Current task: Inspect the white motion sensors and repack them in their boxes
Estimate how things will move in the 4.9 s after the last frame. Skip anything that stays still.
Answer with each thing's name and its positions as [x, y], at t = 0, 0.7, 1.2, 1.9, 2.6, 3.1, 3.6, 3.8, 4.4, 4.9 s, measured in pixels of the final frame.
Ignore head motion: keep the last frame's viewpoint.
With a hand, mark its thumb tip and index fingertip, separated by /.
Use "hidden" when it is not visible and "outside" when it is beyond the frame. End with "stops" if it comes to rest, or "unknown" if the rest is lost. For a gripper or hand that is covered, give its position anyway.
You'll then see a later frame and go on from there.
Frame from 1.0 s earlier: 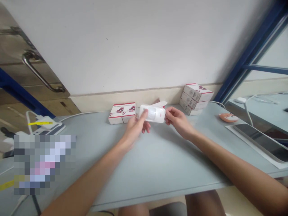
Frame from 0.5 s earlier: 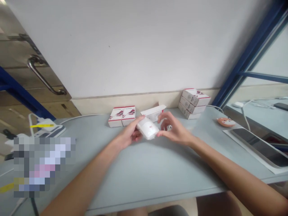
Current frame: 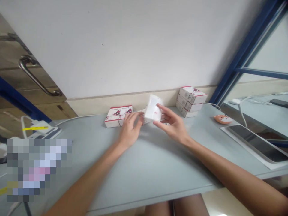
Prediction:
white motion sensor: [153, 109] [169, 98] [158, 104] [148, 110] [153, 122] [152, 122] [150, 120] hidden hidden hidden
open white and red sensor box: [144, 116] [151, 116] [148, 123] [148, 128] [152, 127] [151, 124] [149, 124] [150, 122] [151, 122] [147, 121]
white mounting bracket: hidden [167, 119] [167, 119] [167, 119] [167, 119] [167, 119] [166, 110] [168, 106] [154, 113] [146, 117]
left hand: [144, 118]/[146, 115] [139, 127]/[138, 125] [143, 130]/[137, 126] [150, 126]/[139, 112] [154, 133]/[147, 114] [152, 130]/[142, 122] [150, 128]/[142, 121] [151, 128]/[143, 119] [152, 130]/[148, 124] [146, 126]/[142, 113]
right hand: [155, 123]/[157, 105] [166, 110]/[170, 97] [159, 119]/[160, 107] [159, 121]/[160, 106] [162, 120]/[161, 128] [168, 112]/[166, 109] [170, 112]/[168, 109] [170, 113]/[168, 108] [157, 120]/[151, 121] [166, 113]/[161, 110]

